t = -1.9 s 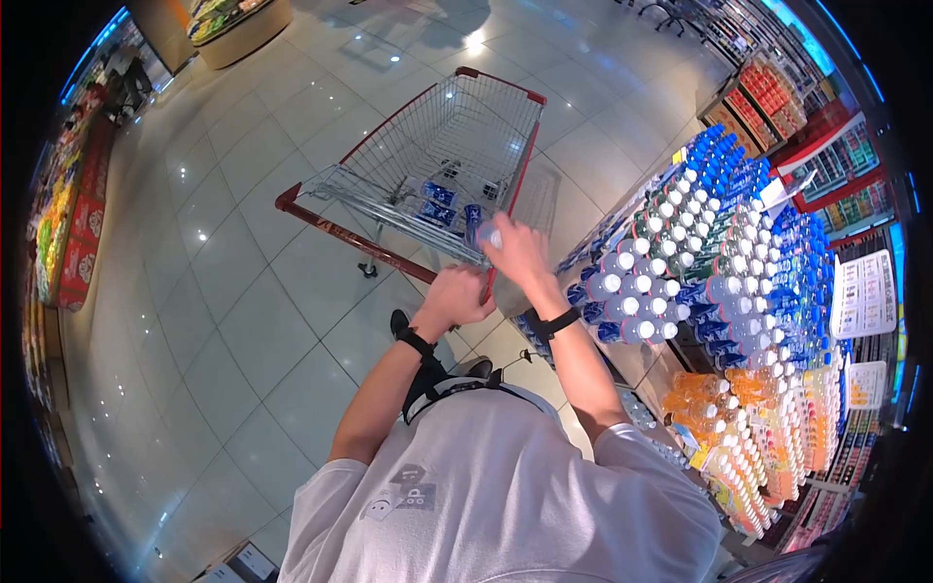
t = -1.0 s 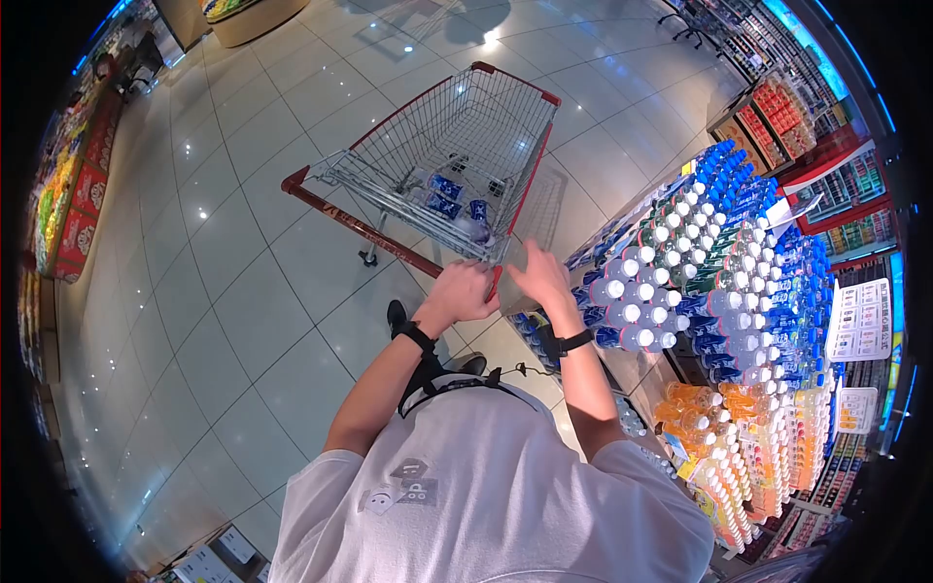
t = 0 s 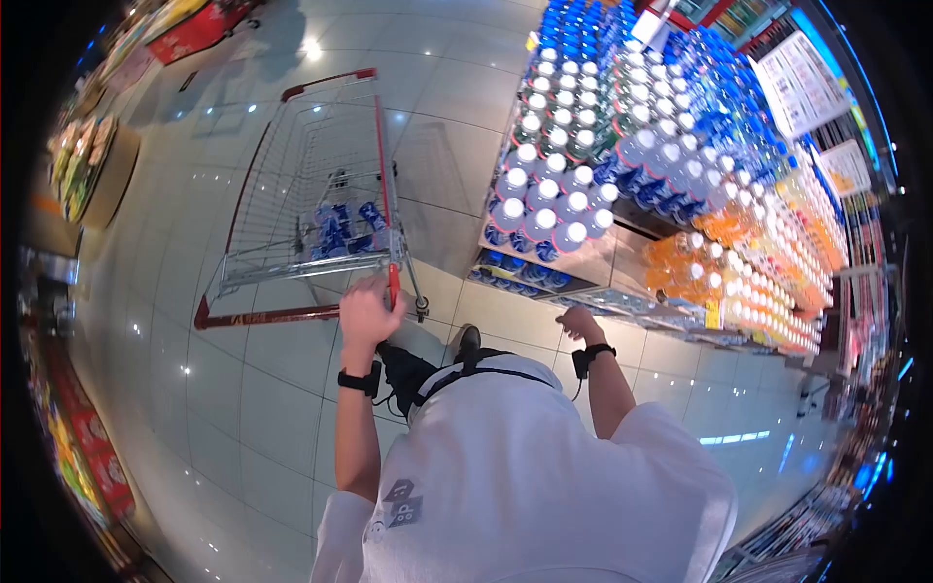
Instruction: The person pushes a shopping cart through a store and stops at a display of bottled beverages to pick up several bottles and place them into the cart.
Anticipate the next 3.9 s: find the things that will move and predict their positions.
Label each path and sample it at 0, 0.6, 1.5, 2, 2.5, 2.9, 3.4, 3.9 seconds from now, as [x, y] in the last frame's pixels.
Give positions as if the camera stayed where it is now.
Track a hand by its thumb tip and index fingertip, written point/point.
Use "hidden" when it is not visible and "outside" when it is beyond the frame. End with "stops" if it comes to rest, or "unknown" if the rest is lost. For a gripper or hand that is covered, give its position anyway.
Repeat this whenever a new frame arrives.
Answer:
wire shopping cart with red trim: [316, 201] [320, 198] [318, 197] [314, 202] [300, 209] [283, 218] [278, 224] [278, 223]
blue-label bottle with white cap: [593, 223] [596, 224] [600, 248] [610, 295] [535, 282] [442, 203] [390, 234] [389, 226]
right hand: [555, 319]/[564, 331] [602, 221]/[612, 202] [606, 246]/[623, 244] [624, 271]/[639, 271] [538, 266]/[552, 260] [426, 208]/[443, 194] [368, 261]/[373, 241] [367, 251]/[371, 230]

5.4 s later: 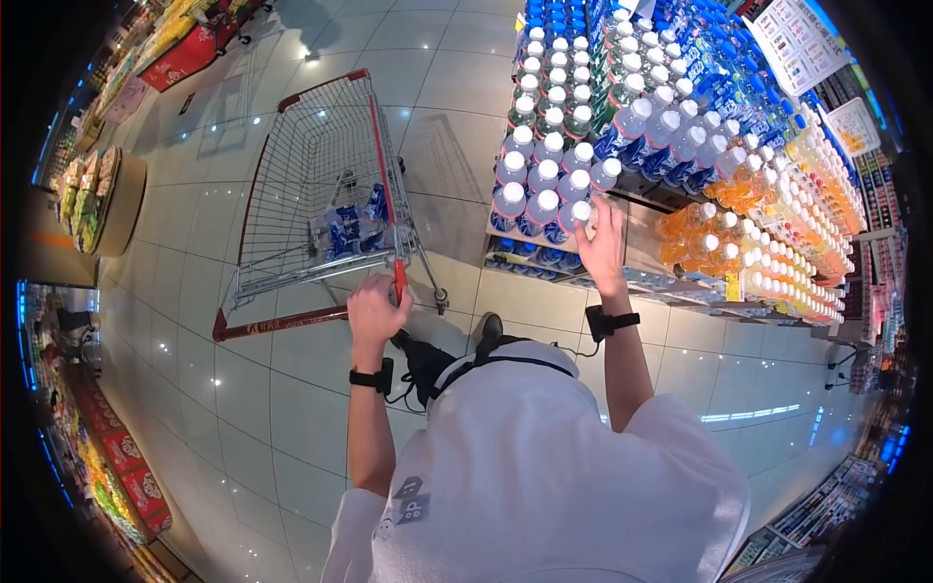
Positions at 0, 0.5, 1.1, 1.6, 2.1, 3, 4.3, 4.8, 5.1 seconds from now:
wire shopping cart with red trim: [319, 203] [317, 203] [315, 203] [293, 207] [268, 235] [262, 255] [278, 221] stops
blue-label bottle with white cap: [571, 219] [569, 220] [581, 234] [569, 254] [455, 270] [346, 267] hidden hidden hidden
left hand: [405, 290]/[394, 285] [405, 290]/[393, 288] [405, 290]/[394, 286] [408, 296]/[392, 292] [406, 310]/[390, 303] [389, 320]/[374, 310] [377, 320]/[363, 314] stops
right hand: [579, 224]/[593, 197] [564, 213]/[579, 199] [582, 227]/[600, 222] [572, 255]/[592, 253] [463, 251]/[480, 240] [344, 273]/[351, 251] [518, 348]/[525, 346] [540, 218]/[549, 182] [538, 210]/[548, 185]

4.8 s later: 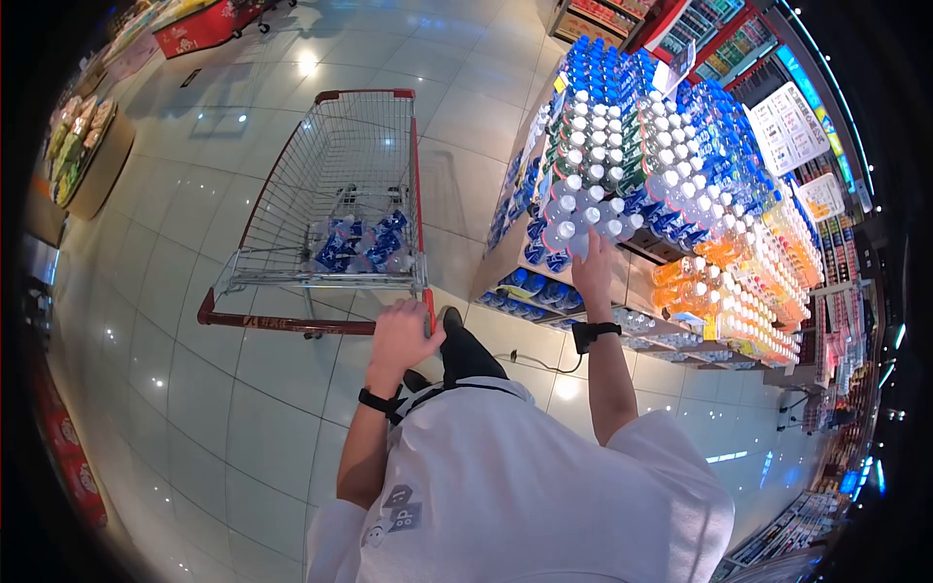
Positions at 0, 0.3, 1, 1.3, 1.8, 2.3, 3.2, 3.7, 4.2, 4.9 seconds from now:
wire shopping cart with red trim: [343, 206] [340, 206] [324, 212] [323, 216] [318, 220] [312, 226] [332, 214] [345, 210] [344, 209] [338, 213]
blue-label bottle with white cap: [576, 246] [575, 245] [577, 276] [573, 285] [512, 274] [403, 257] hidden hidden hidden hidden
blue-label bottle with white cap: [554, 239] [554, 239] [554, 239] [554, 239] [554, 239] [554, 239] [554, 239] [554, 239] [552, 239] [554, 260]
right hand: [581, 255]/[595, 226] [578, 248]/[589, 228] [583, 276]/[599, 281] [574, 295]/[586, 299] [542, 279]/[543, 285] [412, 260]/[425, 246] [504, 341]/[516, 340] [599, 287]/[606, 284] [563, 224]/[575, 210] [555, 253]/[570, 244]

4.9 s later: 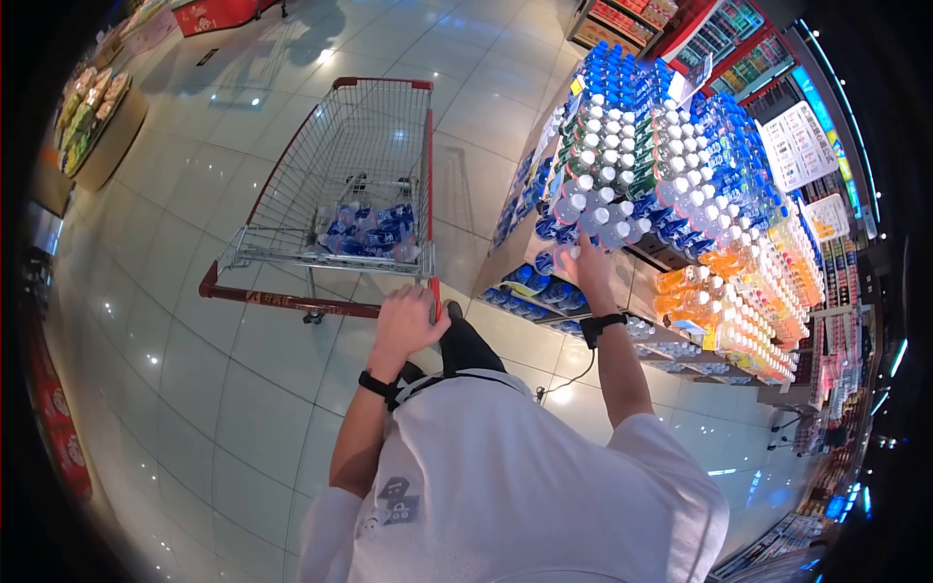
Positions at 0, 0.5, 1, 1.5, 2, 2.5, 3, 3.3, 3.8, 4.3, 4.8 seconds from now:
wire shopping cart with red trim: [351, 192] [334, 198] [330, 200] [329, 197] [353, 194] [359, 190] [349, 190] [346, 188] stops
blue-label bottle with white cap: [561, 258] [524, 266] [423, 218] [420, 255] hidden hidden hidden hidden hidden hidden hidden
blue-label bottle with white cap: [612, 235] [612, 235] [612, 235] [612, 235] [612, 235] [612, 235] [612, 235] [602, 239] [603, 240] [604, 257] [587, 290]
right hand: [562, 251]/[578, 243] [542, 248]/[556, 244] [439, 216]/[453, 206] [416, 257]/[430, 241] [501, 283]/[507, 280] [615, 251]/[625, 244] [615, 223]/[630, 209] [609, 232]/[618, 220] [609, 236]/[618, 224] [602, 259]/[621, 260] [580, 300]/[594, 310]

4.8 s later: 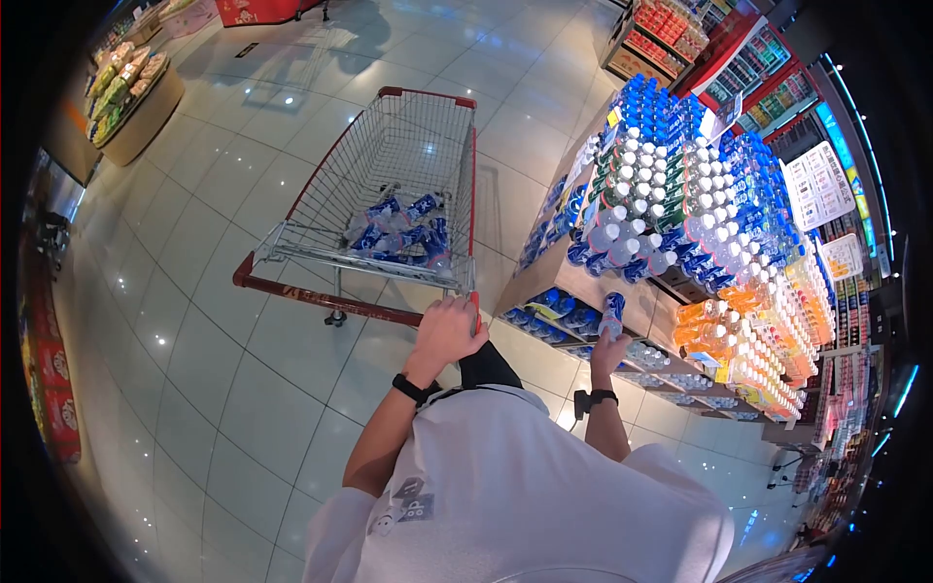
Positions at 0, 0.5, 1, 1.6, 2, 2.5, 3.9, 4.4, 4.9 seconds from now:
wire shopping cart with red trim: [389, 197] [384, 197] [382, 199] [382, 199] [383, 202] [395, 200] [463, 181] [452, 180] [443, 184]
blue-label bottle with white cap: [612, 316] [553, 304] [478, 244] [461, 271] [443, 262] [443, 262] hidden hidden hidden
blue-label bottle with white cap: [657, 264] [657, 264] [657, 264] [657, 264] [657, 264] [657, 264] [655, 264] [657, 275] [645, 302]
left hand: [484, 326]/[466, 317] [482, 326]/[467, 318] [483, 324]/[467, 314] [482, 326]/[469, 314] [482, 324]/[467, 314] [482, 326]/[465, 319] [469, 303]/[461, 306] stops
right hand: [604, 326]/[617, 336] [574, 301]/[581, 303] [489, 261]/[507, 254] [459, 282]/[475, 264] [473, 291]/[476, 277] [535, 346]/[541, 336] [657, 259]/[666, 254] [661, 272]/[671, 274] [651, 288]/[659, 284]

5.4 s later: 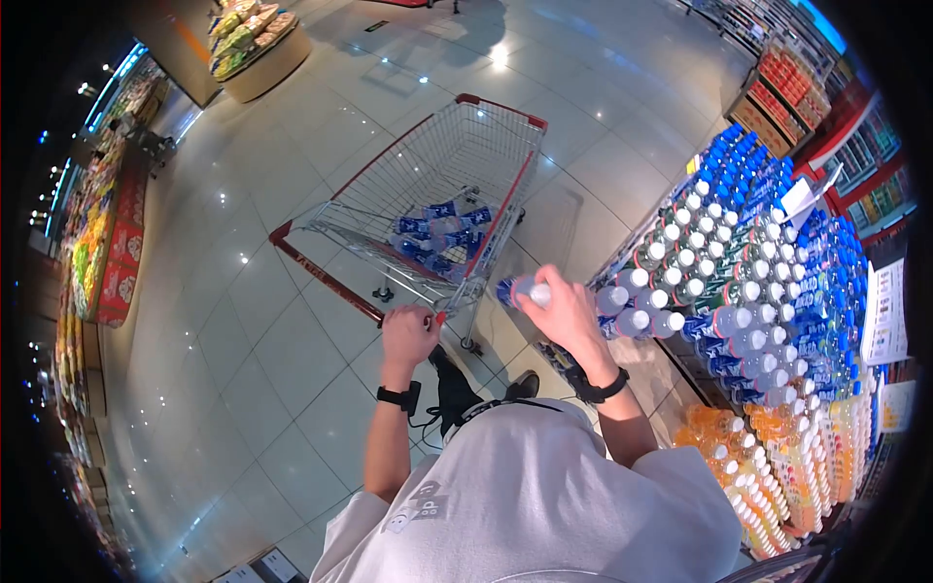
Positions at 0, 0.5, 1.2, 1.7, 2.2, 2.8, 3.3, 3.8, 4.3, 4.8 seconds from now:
wire shopping cart with red trim: [426, 204] [415, 204] [417, 202] [434, 203] [462, 206] [467, 207] stops
blue-label bottle with white cap: [523, 291] [445, 282] [442, 276] hidden hidden hidden hidden hidden hidden hidden
blue-label bottle with white cap: [662, 324] [662, 324] [662, 324] [662, 324] [662, 324] [664, 326] [659, 328] [657, 341] [658, 347] [652, 387]
right hand: [523, 299]/[541, 284] [444, 301]/[453, 280] [451, 312]/[460, 280] [552, 325]/[564, 314] [641, 339]/[646, 346] [662, 333]/[680, 308] [660, 337]/[672, 316] [658, 355]/[674, 344] [661, 363]/[676, 361] [665, 379]/[675, 376]

